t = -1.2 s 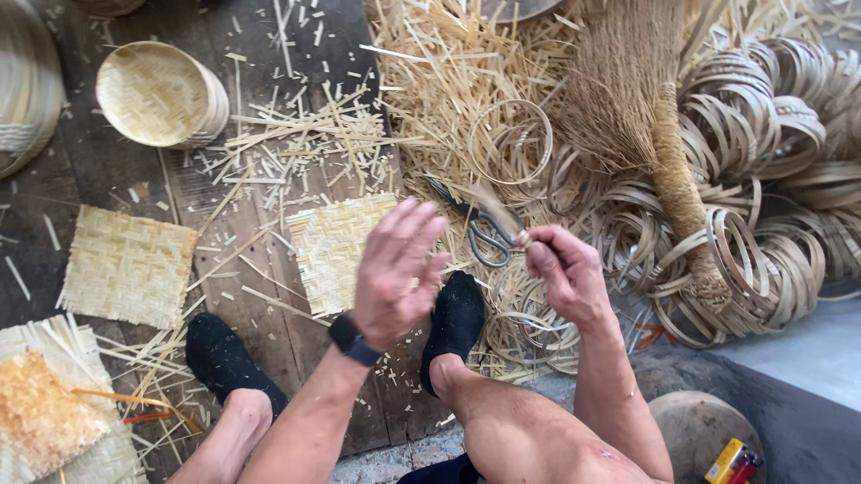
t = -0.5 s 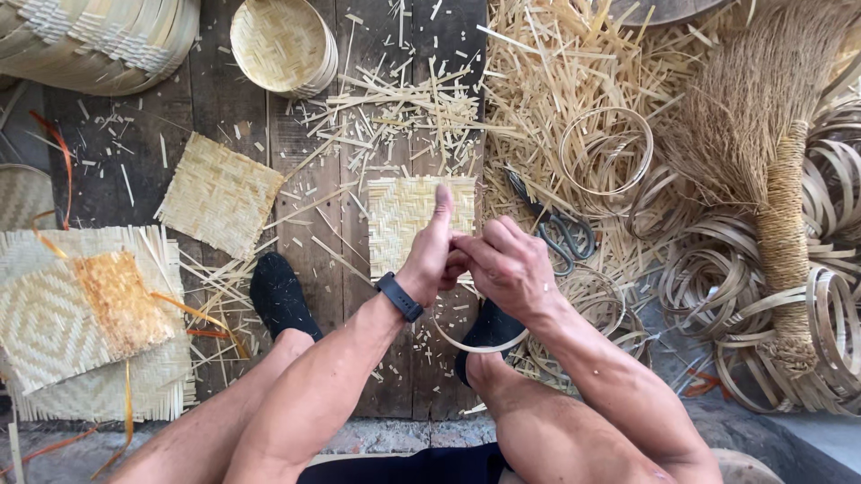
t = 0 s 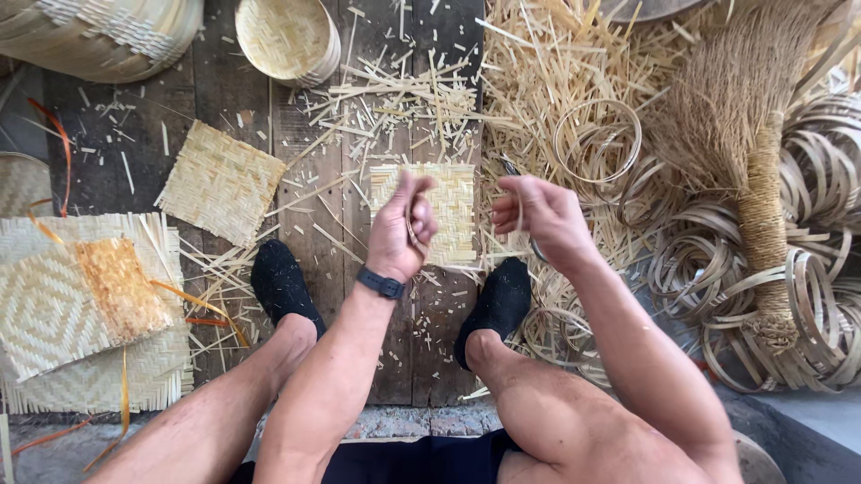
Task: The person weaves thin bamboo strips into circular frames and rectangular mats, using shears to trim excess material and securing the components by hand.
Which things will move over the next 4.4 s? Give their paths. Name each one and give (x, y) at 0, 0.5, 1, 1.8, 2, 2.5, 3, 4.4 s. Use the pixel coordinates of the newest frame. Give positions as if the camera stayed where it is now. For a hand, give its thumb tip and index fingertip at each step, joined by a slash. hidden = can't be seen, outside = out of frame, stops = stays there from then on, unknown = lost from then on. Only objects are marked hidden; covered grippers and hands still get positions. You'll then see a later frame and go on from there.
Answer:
thin bamboo hoop: (464, 226) (458, 280) (414, 237) (414, 223) (415, 222) (422, 225) (422, 222) (438, 211)
left hand: (410, 179)/(436, 193) (439, 216)/(423, 242) (368, 198)/(375, 208) (378, 223)/(372, 211) (379, 223)/(372, 214) (385, 222)/(377, 214) (389, 206)/(379, 201) (453, 162)/(443, 164)
right hand: (505, 195)/(498, 190) (502, 215)/(515, 256) (459, 222)/(461, 224) (453, 214)/(457, 208) (454, 212)/(458, 208) (461, 214)/(464, 209) (466, 211)/(470, 210) (473, 192)/(475, 206)

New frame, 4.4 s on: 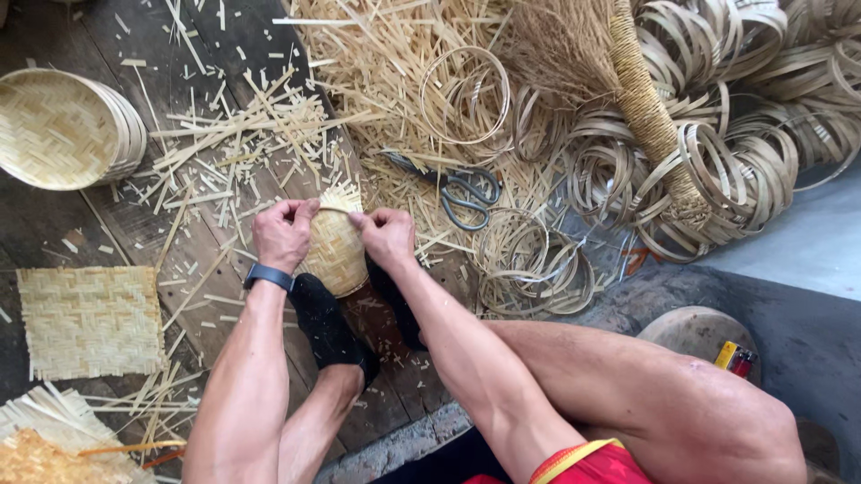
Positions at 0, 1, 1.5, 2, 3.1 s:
thin bamboo hoop: (331, 251) (335, 256) (324, 266) (341, 269) (337, 273)
small woven bamboo mat: (334, 246) (338, 263) (324, 269) (341, 268) (335, 263)
thin bamboo hoop: (465, 95) (465, 95) (465, 95) (469, 95) (539, 207)
left hand: (315, 198)/(308, 203) (269, 225)/(257, 227) (280, 255)/(287, 266) (303, 278)/(286, 267) (378, 276)/(321, 252)
right hand: (352, 215)/(364, 224) (283, 219)/(302, 210) (274, 238)/(300, 230) (443, 149)/(456, 144) (538, 251)/(541, 246)

